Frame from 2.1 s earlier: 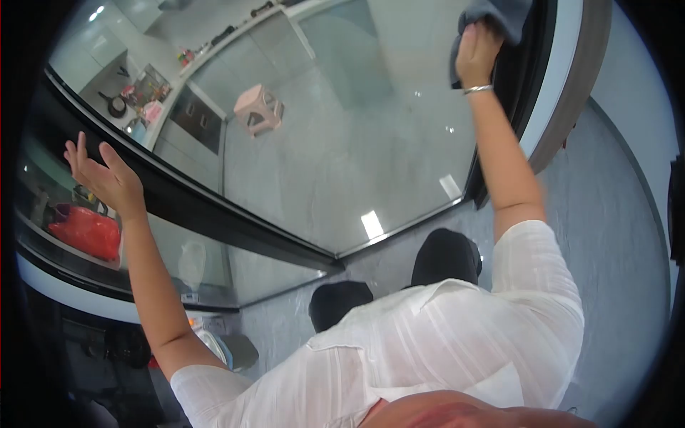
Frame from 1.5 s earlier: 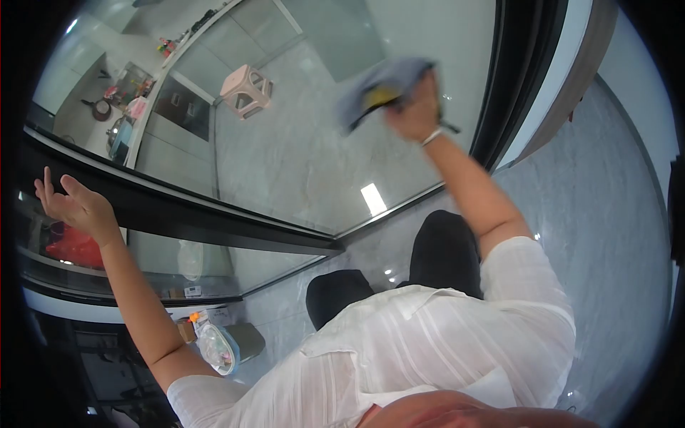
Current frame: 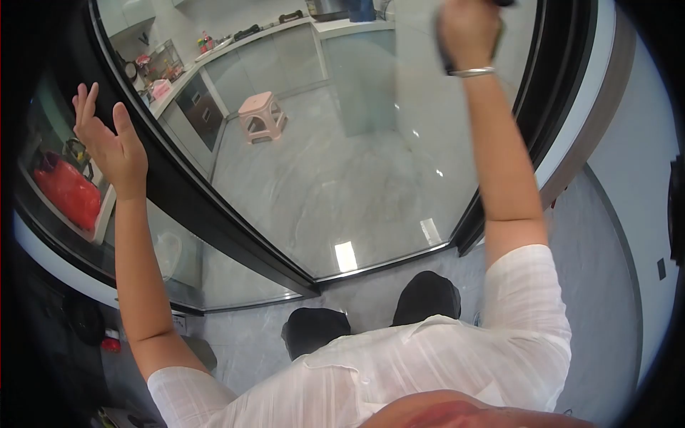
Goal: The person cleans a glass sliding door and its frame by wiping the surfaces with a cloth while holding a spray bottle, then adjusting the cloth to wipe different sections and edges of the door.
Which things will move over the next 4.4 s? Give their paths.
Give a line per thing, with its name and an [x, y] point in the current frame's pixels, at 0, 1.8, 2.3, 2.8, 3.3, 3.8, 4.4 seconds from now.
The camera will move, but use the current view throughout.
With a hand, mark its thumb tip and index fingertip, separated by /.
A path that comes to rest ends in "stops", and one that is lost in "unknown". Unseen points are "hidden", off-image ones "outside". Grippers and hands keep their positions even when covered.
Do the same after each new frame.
gray and yellow cleaning cloth: [455, 27] [274, 216] [307, 244] [329, 260] [492, 140] [303, 223] [482, 173]
left hand: [119, 101]/[97, 81] [111, 110]/[87, 97] unknown
right hand: outside [297, 217]/[282, 215] unknown

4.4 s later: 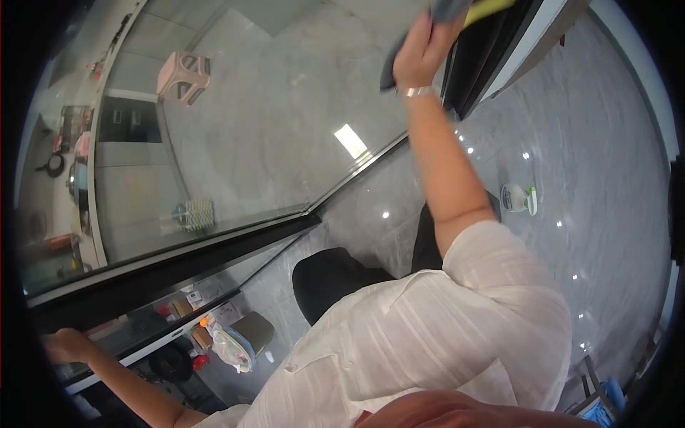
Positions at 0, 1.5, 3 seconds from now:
gray and yellow cleaning cloth: [444, 19] [456, 87] [429, 129]
right hand: [414, 23]/[425, 4] [442, 88]/[452, 82] [428, 115]/[424, 114]

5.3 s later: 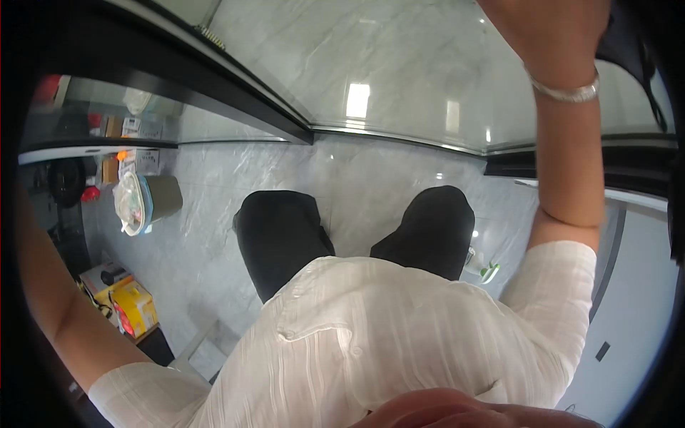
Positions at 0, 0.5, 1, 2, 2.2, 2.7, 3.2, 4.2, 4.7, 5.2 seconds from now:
gray and yellow cleaning cloth: [626, 45] [401, 137] [241, 45] [332, 126] [336, 132] [347, 137] [468, 153] [409, 131] [472, 151] [337, 117]
right hand: outside [388, 140]/[377, 131] [268, 35]/[236, 18] [317, 126]/[304, 121] [321, 132]/[308, 127] [339, 140]/[338, 127] [447, 151]/[449, 146] [391, 141]/[381, 132] [453, 153]/[441, 142] [327, 131]/[308, 119]

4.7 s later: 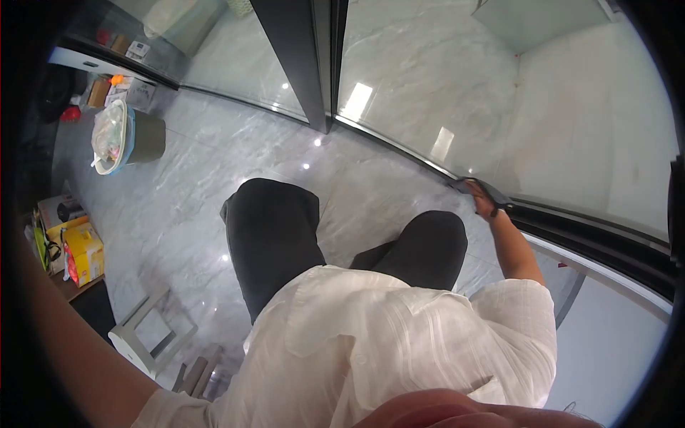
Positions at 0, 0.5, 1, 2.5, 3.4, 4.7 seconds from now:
gray and yellow cleaning cloth: [482, 192] [383, 121] [464, 164] [535, 205] [647, 243] hidden
right hand: [464, 188]/[457, 174] [367, 130]/[353, 111] [443, 169]/[428, 149] [531, 218]/[523, 198] [647, 224]/[649, 225] unknown

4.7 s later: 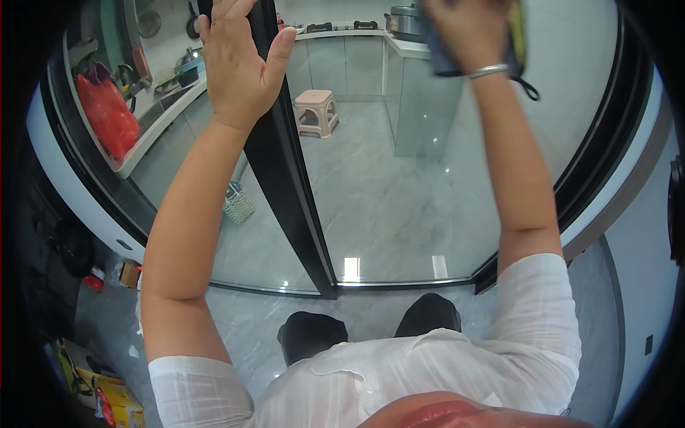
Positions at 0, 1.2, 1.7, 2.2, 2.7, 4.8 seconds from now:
gray and yellow cleaning cloth: [471, 37] outside [321, 184] [397, 191] [572, 128] [398, 290]
left hand: [294, 26]/outside [287, 32]/outside [288, 26]/outside [297, 27]/outside [311, 22]/outside [206, 30]/[196, 16]

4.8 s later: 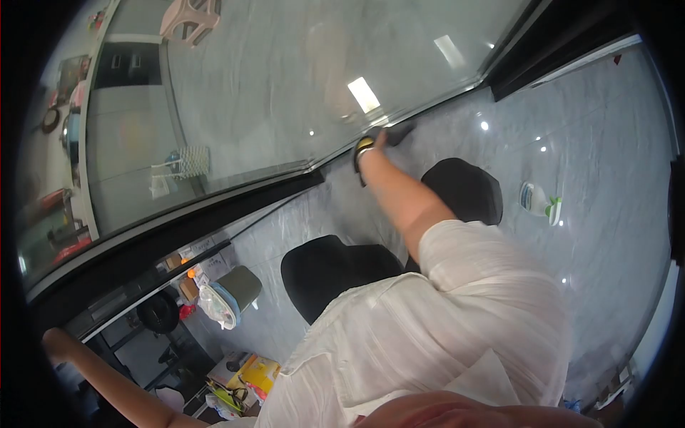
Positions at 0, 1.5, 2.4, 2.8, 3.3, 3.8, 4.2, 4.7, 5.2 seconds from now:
gray and yellow cleaning cloth: [383, 138] [377, 103] [351, 143] hidden [229, 189] [325, 159] [406, 130] [480, 131] [347, 218]
right hand: [388, 144]/[384, 127] [395, 107]/[377, 97] [356, 154]/[337, 155] unknown

